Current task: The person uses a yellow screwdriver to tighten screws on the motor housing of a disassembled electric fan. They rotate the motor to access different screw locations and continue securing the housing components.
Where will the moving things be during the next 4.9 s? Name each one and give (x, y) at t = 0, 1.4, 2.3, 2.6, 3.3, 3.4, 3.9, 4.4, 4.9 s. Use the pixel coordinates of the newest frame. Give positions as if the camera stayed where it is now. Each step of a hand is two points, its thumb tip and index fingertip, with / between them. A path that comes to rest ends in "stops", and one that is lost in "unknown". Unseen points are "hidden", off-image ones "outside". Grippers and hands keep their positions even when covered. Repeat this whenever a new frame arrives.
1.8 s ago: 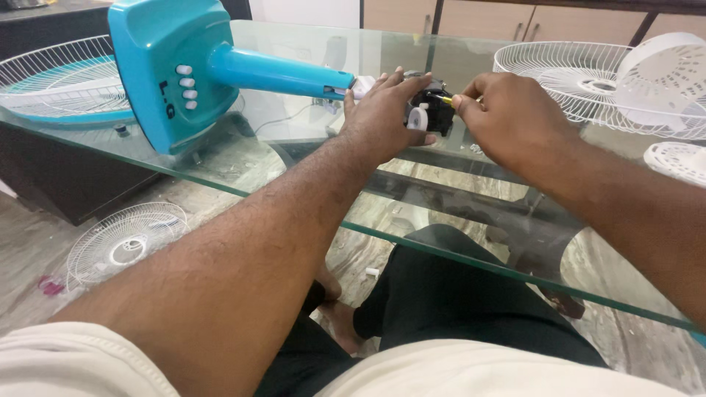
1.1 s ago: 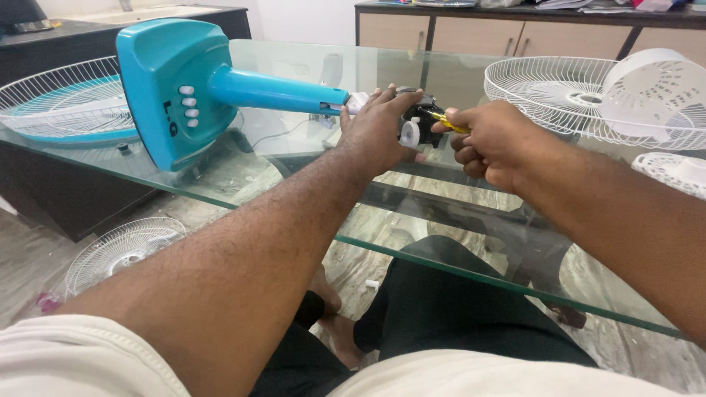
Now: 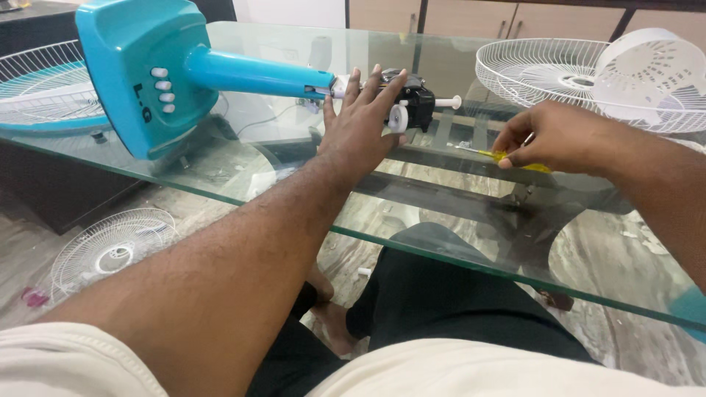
small housing screw: hidden hidden hidden (461, 125) (420, 97) stops
left hand: (402, 143)/(405, 73) (401, 138)/(402, 70) (410, 120)/(390, 61) (412, 103)/(386, 50) (413, 95)/(385, 45) stops
right hand: (503, 166)/(499, 151) (527, 138)/(514, 132) (511, 118)/(515, 113) (473, 117)/(464, 117) (428, 94)/(427, 94) (423, 93)/(425, 94) (423, 91)/(426, 96) (412, 97)/(423, 99) (420, 92)/(422, 94)

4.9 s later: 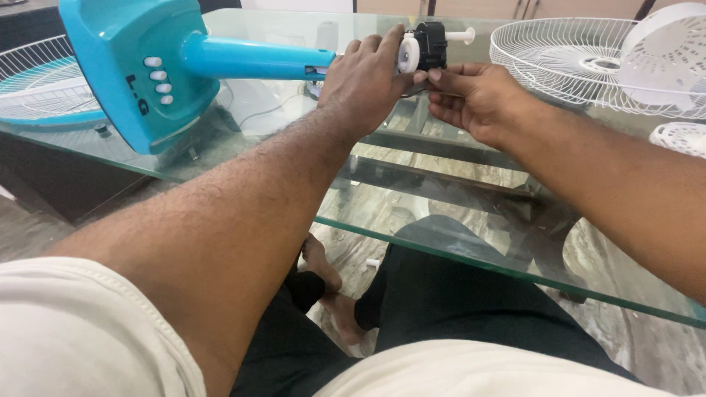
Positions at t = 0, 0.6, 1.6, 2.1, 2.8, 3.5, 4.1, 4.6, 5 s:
yellow screwdriver: hidden hidden hidden hidden hidden (522, 143) (500, 71) (491, 64) (488, 65)
right hand: (431, 73)/(432, 76) (428, 80)/(437, 77) (427, 73)/(436, 78) (426, 72)/(433, 77) (427, 76)/(434, 79) (511, 150)/(527, 130) (485, 82)/(492, 68) (486, 77)/(488, 52) (484, 80)/(483, 57)

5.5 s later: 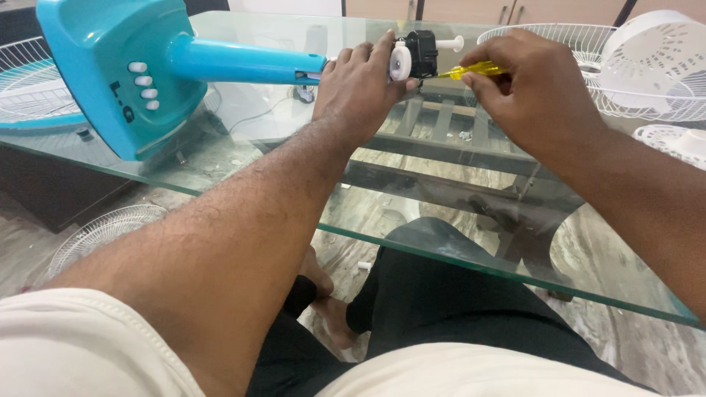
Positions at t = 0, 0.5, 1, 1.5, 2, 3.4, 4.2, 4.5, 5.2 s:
yellow screwdriver: (473, 69) (470, 60) (473, 51) (466, 48) (452, 57) (475, 46) (466, 43) (463, 47) (454, 59)
right hand: (465, 84)/(466, 63) (457, 70)/(472, 42) (457, 64)/(478, 40) (446, 67)/(466, 39) (460, 53)/(483, 45) (467, 65)/(489, 44) (457, 63)/(472, 41) (460, 63)/(469, 33) (472, 55)/(487, 50)

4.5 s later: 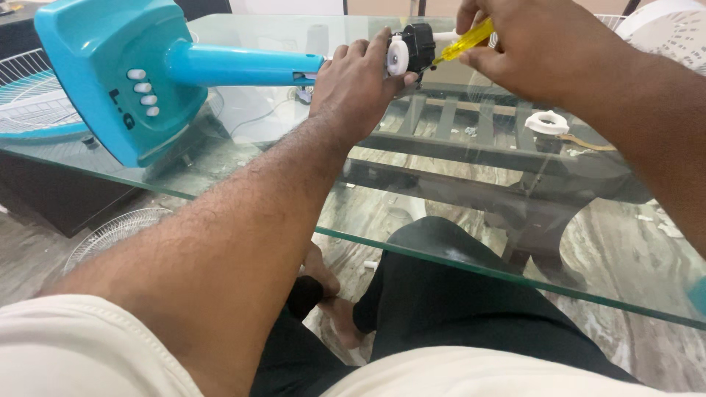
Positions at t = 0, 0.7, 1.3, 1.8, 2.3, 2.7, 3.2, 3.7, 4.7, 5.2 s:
yellow screwdriver: (464, 42) (455, 55) (464, 50) (462, 49) (457, 45) (464, 45) (462, 49) (463, 59) (495, 76) (523, 139)
left hand: (415, 80)/(382, 28) (414, 80)/(381, 28) (414, 83)/(381, 30) (414, 85)/(380, 31) (415, 86)/(383, 31) (416, 85)/(381, 31) (415, 85)/(381, 31) (416, 88)/(382, 32) (412, 103)/(387, 40) (412, 108)/(388, 43)
right hand: (461, 58)/(471, 27) (474, 50)/(490, 44) (452, 60)/(472, 37) (454, 67)/(462, 37) (444, 64)/(464, 42) (441, 59)/(461, 42) (450, 66)/(461, 42) (446, 70)/(458, 53) (488, 94)/(502, 80) (507, 137)/(524, 131)

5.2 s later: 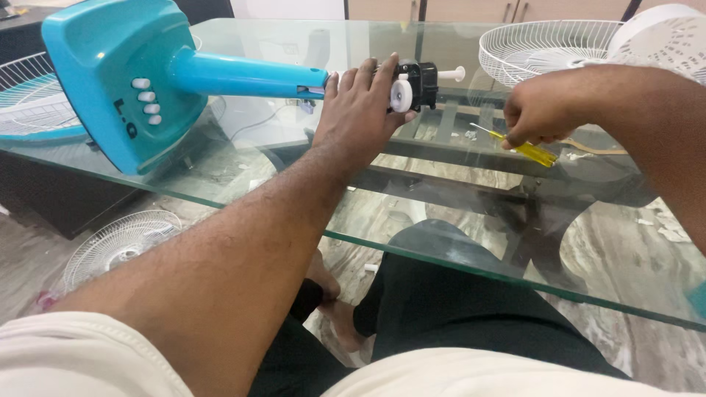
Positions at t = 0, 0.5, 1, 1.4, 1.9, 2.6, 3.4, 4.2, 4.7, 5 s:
blue table fan body with motor: (206, 73) (207, 73) (209, 72) (213, 71) (221, 77) stops
curved metal link arm: (593, 150) (593, 150) (593, 150) (593, 150) (585, 143) (567, 133) (436, 125) (366, 113) (366, 111) (372, 106)
left hand: (414, 116)/(390, 53) (413, 122)/(391, 56) (412, 134)/(397, 61) (410, 140)/(398, 63) (418, 127)/(368, 32) (345, 68)/(329, 53) (439, 120)/(428, 122) (368, 109)/(377, 110) (384, 107)/(376, 109) (380, 105)/(377, 113)
right hand: (506, 145)/(524, 138) (484, 149)/(498, 129) (560, 105)/(565, 98) (583, 141)/(594, 129) (587, 143)/(590, 140) (584, 140)/(589, 136) (435, 103)/(436, 108) (567, 97)/(582, 93) (591, 126)/(599, 119) (581, 136)/(595, 125)

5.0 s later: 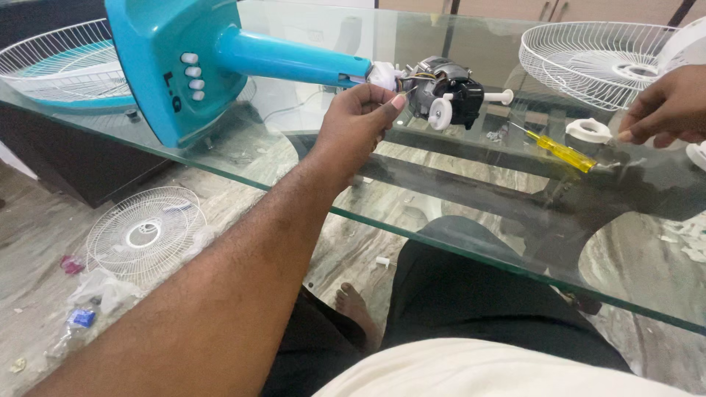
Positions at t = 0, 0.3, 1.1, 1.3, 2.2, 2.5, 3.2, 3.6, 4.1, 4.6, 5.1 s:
curved metal link arm: (402, 95) (404, 97) (403, 98) (401, 98) (403, 97) (402, 100) (401, 100) (401, 99) (386, 82) stops
small metal screw: hidden hidden hidden hidden hidden hidden hidden (606, 139) (496, 101) (411, 96) (414, 106)
right hand: (614, 142)/(630, 130) (600, 145)/(622, 138) (621, 127)/(620, 130) (631, 117)/(630, 123) (612, 142)/(624, 140) (610, 144)/(625, 141) (612, 143)/(627, 148) (612, 140)/(626, 145) (511, 96)/(505, 108) (424, 94)/(411, 101) (421, 108)/(413, 115)

